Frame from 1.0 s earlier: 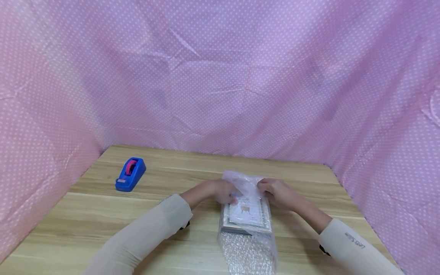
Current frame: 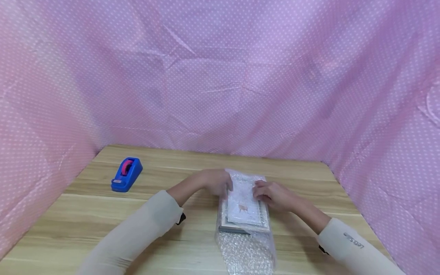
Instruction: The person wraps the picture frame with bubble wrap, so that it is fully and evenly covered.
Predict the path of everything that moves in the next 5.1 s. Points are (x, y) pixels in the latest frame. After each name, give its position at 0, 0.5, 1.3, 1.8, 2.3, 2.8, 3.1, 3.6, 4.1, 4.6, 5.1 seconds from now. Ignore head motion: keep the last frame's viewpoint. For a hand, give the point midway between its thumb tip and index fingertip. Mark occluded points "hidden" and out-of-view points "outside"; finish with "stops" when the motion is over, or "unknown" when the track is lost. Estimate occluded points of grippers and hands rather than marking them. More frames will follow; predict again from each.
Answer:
white picture frame: (244, 205) (244, 205) (244, 205) (244, 205) (244, 205) (245, 205) (244, 204) (244, 202) (240, 194) (234, 185) (234, 185)
bubble wrap sheet: (245, 221) (245, 221) (245, 222) (246, 222) (245, 222) (246, 222) (246, 221) (246, 219) (241, 214) (234, 202) (234, 202)
left hand: (227, 196) (232, 181) (232, 187) (233, 188) (233, 192) (233, 195) (233, 194) (234, 194) (230, 186) (224, 176) (225, 176)
right hand: (256, 200) (256, 201) (251, 195) (252, 198) (252, 198) (252, 198) (252, 196) (251, 195) (248, 186) (241, 177) (244, 184)

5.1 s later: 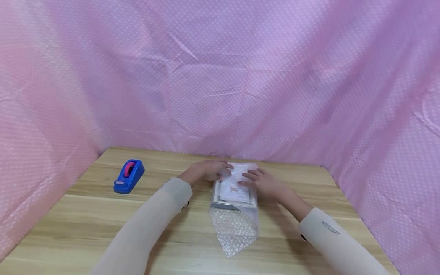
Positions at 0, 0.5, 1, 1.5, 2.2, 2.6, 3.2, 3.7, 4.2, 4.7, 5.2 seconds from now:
bubble wrap sheet: (234, 205) (235, 204) (233, 203) (233, 189) (234, 185) (235, 184) (235, 183) (236, 184) (239, 188) (239, 189) (239, 185)
right hand: (245, 187) (249, 210) (249, 216) (247, 210) (248, 195) (252, 192) (249, 190) (248, 188) (242, 190) (242, 186) (239, 183)

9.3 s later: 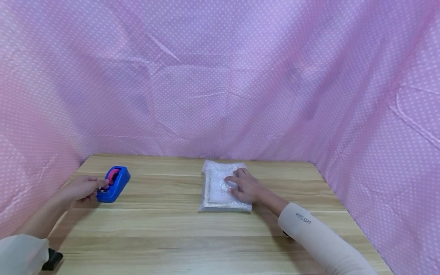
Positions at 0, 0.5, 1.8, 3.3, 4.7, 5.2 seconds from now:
piece of pink tape: hidden hidden hidden (103, 194) (115, 201) (125, 195)
left hand: (103, 189) (102, 190) (96, 190) (99, 205) (112, 206) (122, 196)

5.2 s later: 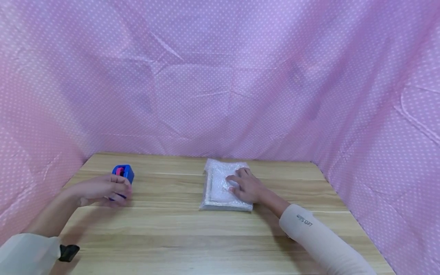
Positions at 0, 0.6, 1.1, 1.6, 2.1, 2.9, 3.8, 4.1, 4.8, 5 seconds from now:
piece of pink tape: (128, 192) (158, 173) (181, 167) (200, 165) (212, 165) (220, 178) (217, 183) (218, 181) (219, 173) (219, 172)
left hand: (125, 194) (153, 179) (181, 175) (200, 167) (212, 169) (221, 181) (216, 185) (217, 184) (218, 176) (217, 177)

